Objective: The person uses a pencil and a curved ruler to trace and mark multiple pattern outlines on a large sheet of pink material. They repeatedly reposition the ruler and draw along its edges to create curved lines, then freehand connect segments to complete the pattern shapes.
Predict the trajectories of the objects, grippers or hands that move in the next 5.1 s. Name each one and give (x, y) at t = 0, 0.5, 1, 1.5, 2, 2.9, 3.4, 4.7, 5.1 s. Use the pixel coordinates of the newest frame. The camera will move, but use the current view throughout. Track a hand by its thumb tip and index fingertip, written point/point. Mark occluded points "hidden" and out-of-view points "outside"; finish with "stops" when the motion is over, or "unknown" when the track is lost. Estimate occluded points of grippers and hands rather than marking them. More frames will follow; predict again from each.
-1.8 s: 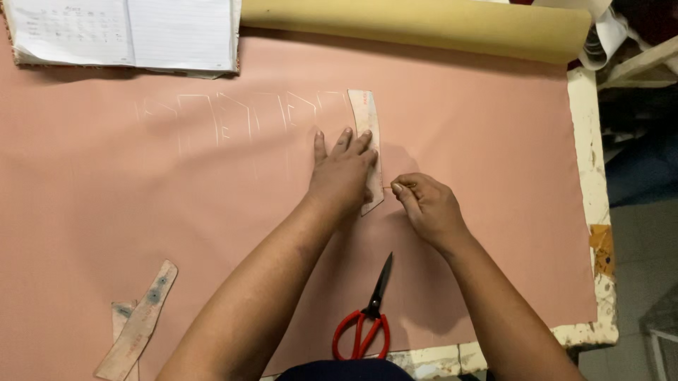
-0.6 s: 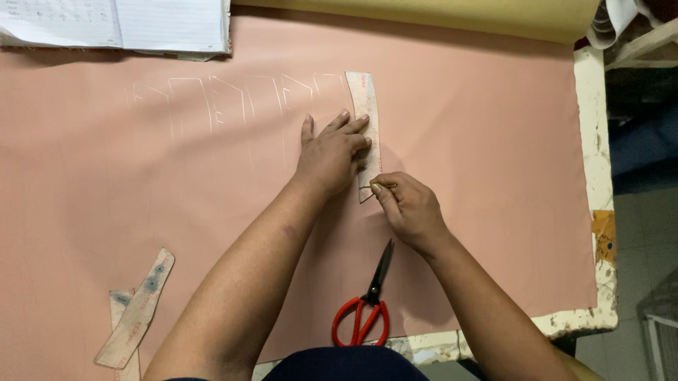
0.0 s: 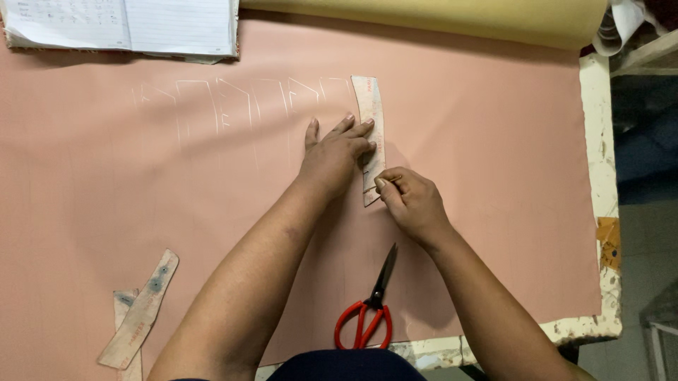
curved pattern template with notches: (374, 138) (378, 141) (380, 140) (366, 136) (263, 153) (269, 162) (275, 136) (271, 127) (272, 129)
thin yellow marking pencil: (381, 185) (385, 175) (386, 162) (412, 181) (410, 210) (415, 206) (442, 148) (399, 71) (377, 75)
left hand: (358, 151)/(373, 149) (367, 155)/(377, 153) (373, 156)/(377, 156) (377, 193)/(381, 162) (291, 206)/(286, 174) (171, 180)/(161, 170) (299, 182)/(284, 145) (295, 175)/(280, 135) (295, 175)/(278, 136)
right hand: (379, 182)/(381, 180) (385, 173)/(386, 171) (383, 164)/(384, 162) (410, 185)/(403, 178) (409, 218)/(410, 211) (414, 214)/(417, 206) (431, 150)/(418, 152) (384, 68)/(385, 67) (361, 73)/(362, 72)

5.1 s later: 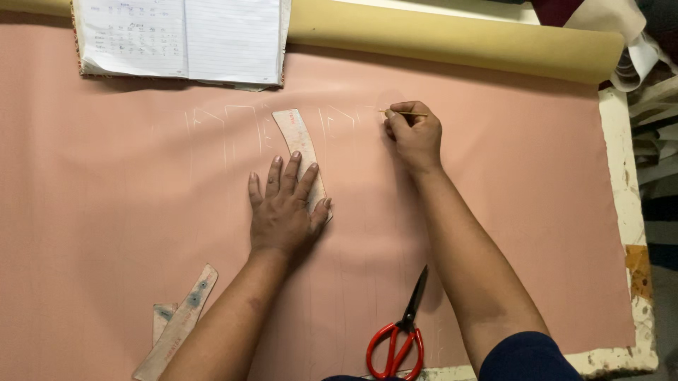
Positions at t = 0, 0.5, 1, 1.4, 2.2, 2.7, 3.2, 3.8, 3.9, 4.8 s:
curved pattern template with notches: (304, 158) (304, 159) (305, 168) (288, 186) (218, 198) stops
thin yellow marking pencil: (405, 112) (394, 113) (384, 246) (367, 290) (341, 257) (351, 252) (300, 119) (302, 119) (305, 142) (271, 256)
left hand: (327, 201)/(313, 165) (325, 201)/(313, 165) (333, 215)/(323, 176) (309, 242)/(304, 199) (27, 341)/(20, 295) (41, 336)/(32, 292) (37, 326)/(25, 285) (35, 323)/(25, 283) (32, 327)/(24, 286) (29, 332)/(22, 291)
right hand: (391, 111)/(391, 109) (382, 112)/(382, 112) (370, 250)/(368, 245) (351, 292)/(354, 285) (320, 245)/(331, 246) (333, 246)/(338, 246) (285, 114)/(291, 113) (288, 115)/(291, 115) (288, 140)/(293, 141) (258, 252)/(261, 249)

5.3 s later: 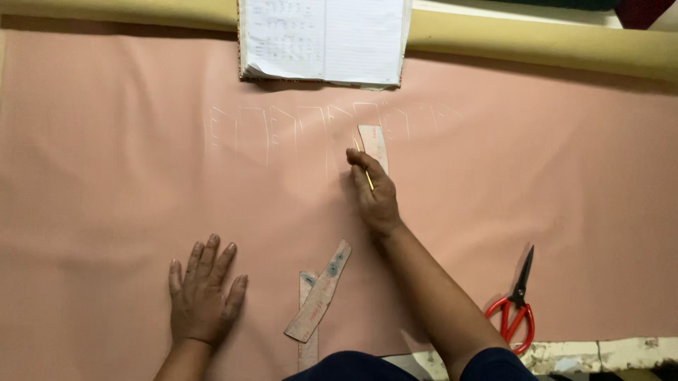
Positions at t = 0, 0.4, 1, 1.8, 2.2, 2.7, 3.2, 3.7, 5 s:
thin yellow marking pencil: (364, 169) (385, 110) (381, 111) (371, 221) (371, 222) (337, 116) (330, 108) (317, 192) (271, 110)
right hand: (359, 168)/(354, 152) (374, 105)/(370, 100) (374, 107)/(370, 104) (361, 222)/(358, 216) (360, 223)/(358, 218) (325, 115)/(325, 113) (318, 108)/(318, 107) (308, 197)/(306, 193) (262, 111)/(260, 107)

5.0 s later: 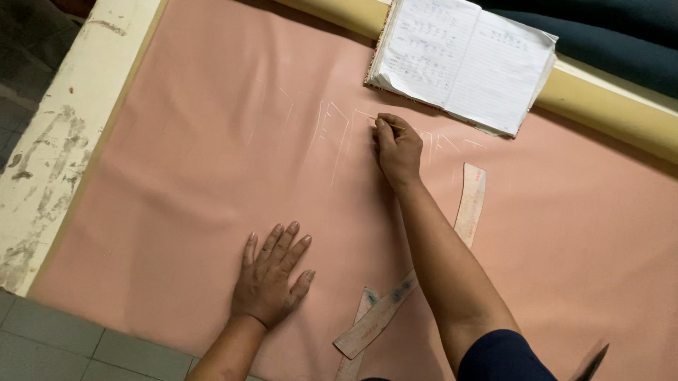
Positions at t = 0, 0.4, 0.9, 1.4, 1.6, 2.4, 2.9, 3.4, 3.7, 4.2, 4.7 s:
thin yellow marking pencil: (387, 124) (386, 123) (396, 159) (325, 240) (311, 235) (295, 217) (297, 114) (307, 95) (306, 100) (241, 191) (240, 191)
left hand: (309, 272)/(306, 237) (310, 271)/(305, 235) (307, 272)/(304, 235) (271, 281)/(278, 240) (192, 231)/(200, 195) (126, 173)/(127, 138) (125, 167)/(127, 132) stops
right hand: (379, 121)/(376, 117) (378, 122)/(374, 119) (388, 153)/(380, 151) (311, 235)/(313, 232) (296, 232)/(300, 227) (284, 211)/(286, 210) (285, 109)/(290, 109) (297, 89)/(300, 90) (294, 93)/(299, 94) (231, 188)/(236, 184) (231, 185)/(232, 182)

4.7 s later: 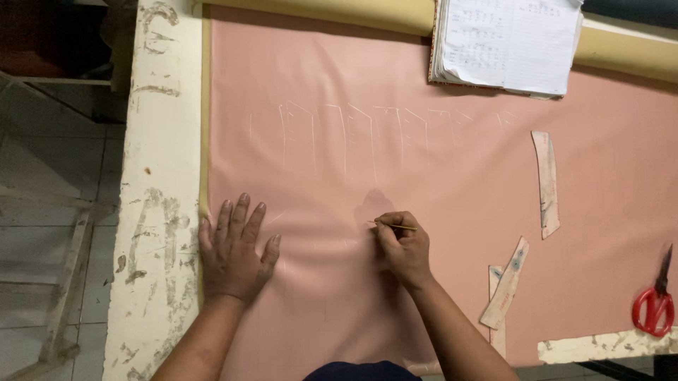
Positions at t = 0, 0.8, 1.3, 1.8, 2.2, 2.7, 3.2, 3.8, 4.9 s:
thin yellow marking pencil: (393, 225) (347, 110) (345, 169) (326, 226) (325, 218) (285, 102) (288, 105) (256, 222) (429, 278)
left hand: (275, 238)/(259, 204) (270, 237)/(255, 207) (268, 239)/(254, 209) (267, 245)/(260, 209) (266, 243)/(258, 209) (265, 243)/(255, 207) (252, 239)/(234, 211) (221, 242)/(202, 223) (250, 248)/(238, 227)
right hand: (381, 223)/(380, 220) (337, 108)/(339, 110) (333, 170)/(333, 168) (314, 225)/(314, 222) (313, 215)/(314, 212) (272, 99)/(274, 97) (275, 104)/(277, 104) (245, 225)/(244, 219) (430, 278)/(421, 265)

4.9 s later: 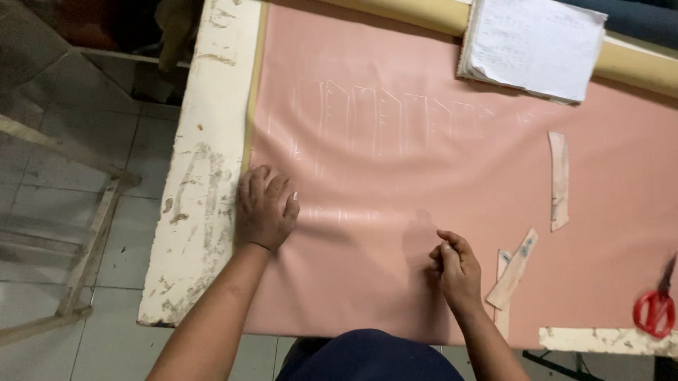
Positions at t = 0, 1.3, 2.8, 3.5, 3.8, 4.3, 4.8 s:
red-handled scissors: (661, 293) (661, 293) (661, 293) (653, 279) (649, 274) (646, 292) outside
tapered template with two blue spots: (513, 270) (537, 274) (588, 252) (588, 252) (588, 252) (588, 252) (581, 260)
template strip with one blue spot: (502, 314) (578, 339) (593, 299) (593, 299) (593, 299) (593, 299) (594, 265)
large pink sheet of material: (535, 190) (535, 190) (535, 190) (559, 215) (568, 228) (602, 214) (620, 225)
left hand: (290, 198)/(282, 178) (472, 304)/(468, 270) (531, 281)/(523, 249) (538, 281)/(521, 251) (538, 299)/(520, 267) (536, 298)/(526, 266) (567, 287)/(540, 259)
right hand: (446, 245)/(438, 235) (544, 304)/(550, 295) (629, 272)/(628, 264) (666, 300)/outside (658, 295)/(675, 293) (669, 314)/outside outside

